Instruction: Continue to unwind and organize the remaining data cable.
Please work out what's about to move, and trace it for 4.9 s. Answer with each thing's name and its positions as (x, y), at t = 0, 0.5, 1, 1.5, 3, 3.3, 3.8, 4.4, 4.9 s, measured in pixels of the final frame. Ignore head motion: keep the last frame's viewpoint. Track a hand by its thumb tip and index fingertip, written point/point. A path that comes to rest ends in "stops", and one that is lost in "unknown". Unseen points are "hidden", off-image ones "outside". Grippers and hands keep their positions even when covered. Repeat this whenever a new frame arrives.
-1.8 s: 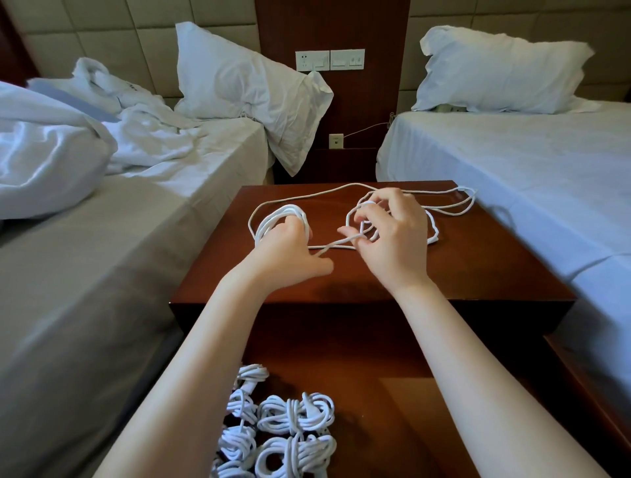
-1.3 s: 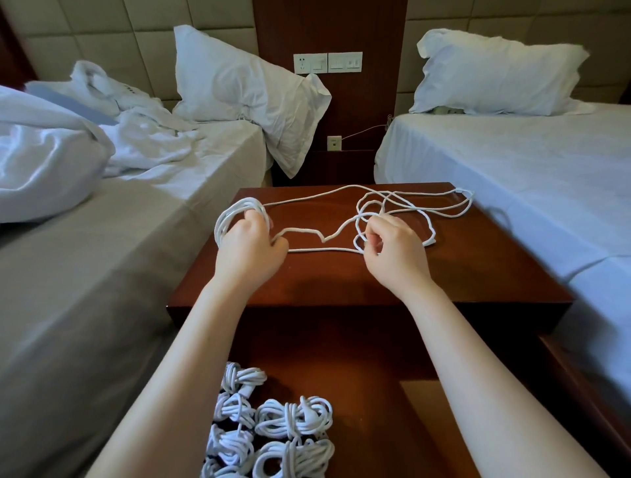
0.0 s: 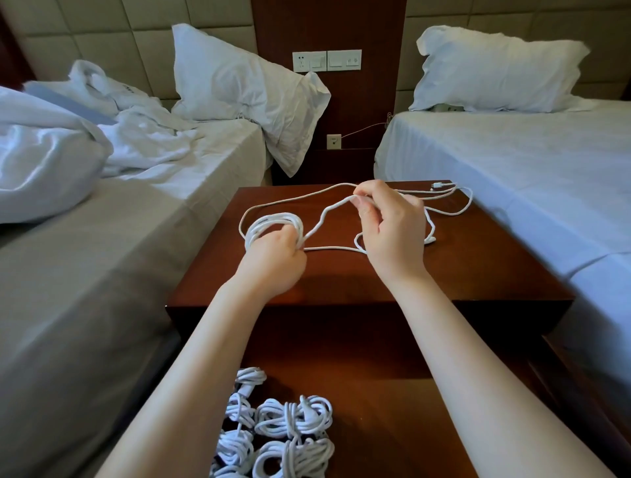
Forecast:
white data cable: (286, 219) (341, 254) (324, 224) (288, 204) (279, 211) (277, 209) (280, 216) (323, 229) (318, 223)
left hand: (294, 241)/(293, 249) (324, 293)/(342, 301) (336, 232)/(341, 212) (281, 177)/(287, 177) (316, 255)/(294, 237) (302, 245)/(292, 233) (298, 236)/(291, 246) (346, 231)/(326, 267) (319, 202)/(316, 250)
right hand: (354, 193)/(356, 192) (347, 200)/(343, 199) (321, 232)/(315, 252) (321, 247)/(307, 257) (341, 215)/(359, 219) (348, 205)/(362, 210) (355, 205)/(359, 209) (370, 185)/(373, 192) (331, 214)/(328, 215)

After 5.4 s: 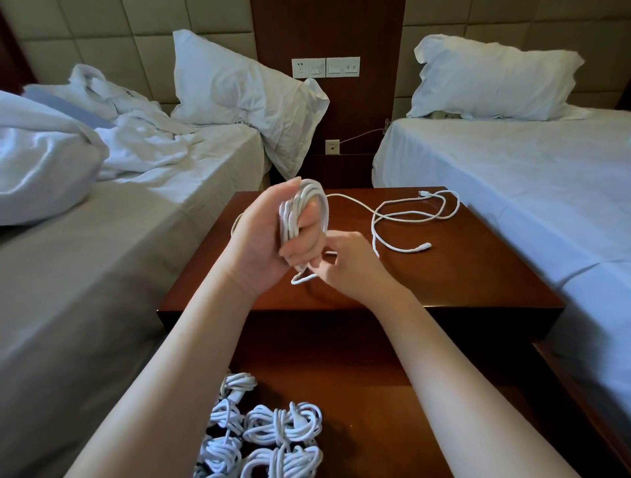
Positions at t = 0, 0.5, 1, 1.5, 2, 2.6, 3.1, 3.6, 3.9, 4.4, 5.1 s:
white data cable: (299, 207) (282, 210) (237, 204) (269, 210) (256, 214) (230, 225) (232, 226) (234, 222) (268, 224) (329, 224) (281, 210)
left hand: (305, 186)/(307, 227) (266, 180)/(278, 192) (261, 200)/(272, 220) (297, 238)/(291, 243) (278, 239)/(262, 238) (258, 244)/(236, 246) (255, 238)/(239, 244) (255, 237)/(246, 243) (290, 241)/(272, 252) (345, 242)/(333, 264) (268, 177)/(288, 188)
right hand: (307, 253)/(308, 264) (300, 268)/(301, 251) (301, 252)/(298, 256) (316, 223)/(328, 246) (321, 217)/(333, 244) (398, 219)/(409, 219) (373, 199)/(360, 188) (304, 256)/(302, 240) (340, 212)/(341, 211) (349, 208)/(336, 214) (304, 265)/(290, 271)

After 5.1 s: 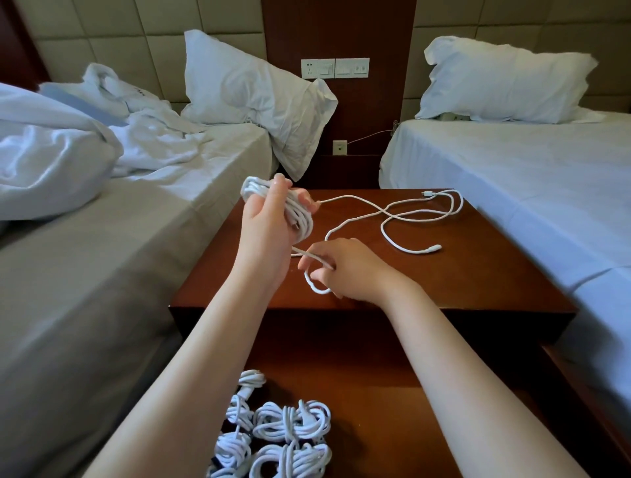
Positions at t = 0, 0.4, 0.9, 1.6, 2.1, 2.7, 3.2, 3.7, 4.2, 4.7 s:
white data cable: (293, 209) (241, 187) (267, 206) (329, 251) (316, 217) (289, 205) (244, 200) (301, 221) (333, 257) (310, 221)
left hand: (281, 176)/(301, 188) (267, 183)/(280, 208) (291, 214)/(281, 239) (359, 243)/(350, 267) (319, 197)/(324, 195) (278, 175)/(301, 187) (269, 203)/(284, 229) (340, 240)/(314, 278) (365, 241)/(350, 264) (325, 205)/(330, 210)
right hand: (315, 265)/(300, 269) (343, 227)/(327, 235) (323, 220)/(320, 223) (350, 205)/(335, 204) (307, 256)/(306, 261) (304, 254)/(317, 272) (316, 248)/(338, 258) (343, 211)/(348, 219) (356, 195)/(342, 206) (314, 250)/(319, 267)

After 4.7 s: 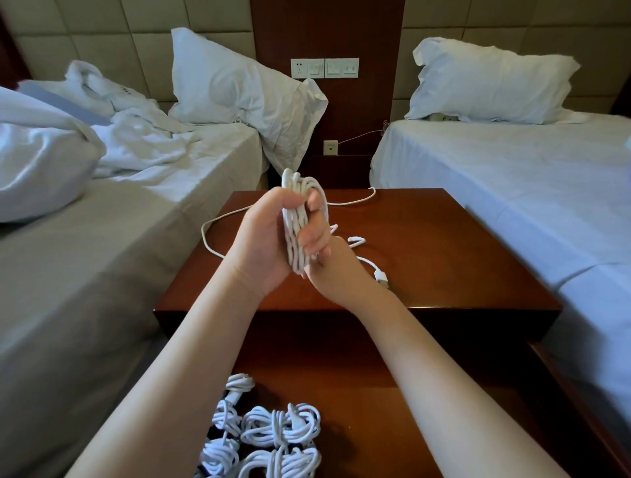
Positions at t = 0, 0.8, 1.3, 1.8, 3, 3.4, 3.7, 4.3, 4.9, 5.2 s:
white data cable: (298, 222) (247, 195) (242, 198) (269, 214) (303, 251) (319, 224) (309, 225) (308, 229) (268, 209) (287, 205)
left hand: (311, 205)/(317, 210) (278, 196)/(284, 222) (273, 202)/(284, 243) (270, 182)/(277, 229) (287, 177)/(308, 248) (311, 201)/(315, 215) (295, 189)/(292, 221) (279, 201)/(279, 233) (233, 177)/(246, 216) (250, 171)/(268, 204)
right hand: (302, 251)/(308, 268) (298, 242)/(317, 249) (299, 241)/(310, 245) (350, 228)/(353, 213) (314, 207)/(323, 238) (352, 183)/(342, 217) (341, 184)/(326, 216) (339, 180)/(333, 206) (294, 238)/(304, 270) (309, 241)/(331, 272)

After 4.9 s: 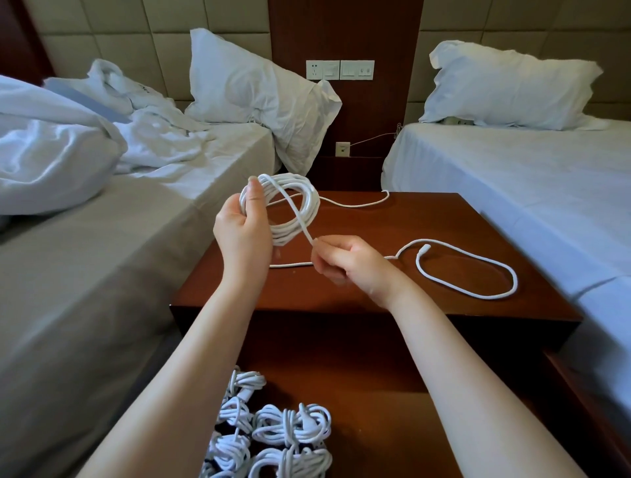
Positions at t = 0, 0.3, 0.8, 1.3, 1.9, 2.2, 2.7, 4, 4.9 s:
white data cable: (286, 209) (304, 206) (355, 268) (346, 283) (296, 237) (286, 223) (351, 217) (295, 286) (364, 318)
left hand: (253, 177)/(263, 216) (269, 172)/(286, 204) (356, 230)/(360, 248) (356, 255)/(342, 268) (279, 200)/(277, 234) (259, 186)/(262, 228) (323, 170)/(341, 204) (272, 243)/(265, 276) (358, 272)/(365, 304)
right hand: (311, 238)/(319, 271) (325, 243)/(346, 274) (343, 245)/(345, 256) (374, 204)/(374, 221) (307, 244)/(313, 277) (307, 244)/(311, 278) (342, 249)/(368, 265) (336, 302)/(329, 334) (366, 311)/(373, 342)

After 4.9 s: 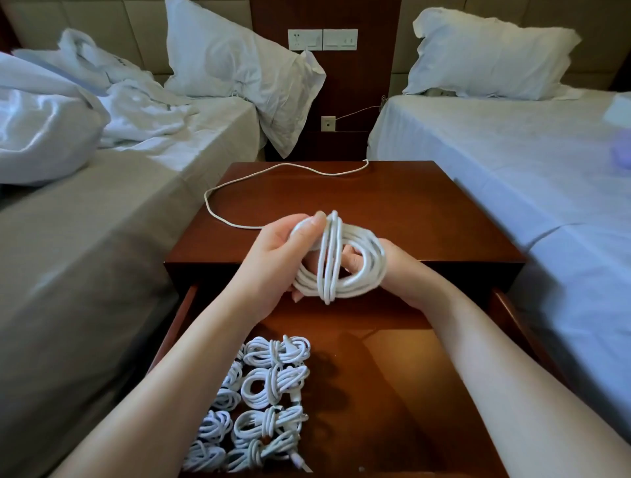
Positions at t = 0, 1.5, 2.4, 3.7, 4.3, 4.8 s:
white data cable: (335, 259) (287, 238) (318, 224) (314, 254) (316, 261) (323, 259)
left hand: (325, 214)/(335, 245) (257, 204)/(269, 223) (306, 262)/(304, 194) (299, 229)/(305, 253) (301, 227)/(301, 265) (310, 229)/(318, 258)
right hand: (340, 259)/(344, 281) (303, 255)/(306, 284) (334, 219)/(318, 229) (326, 234)/(325, 251) (320, 243)/(320, 251) (318, 244)/(332, 216)

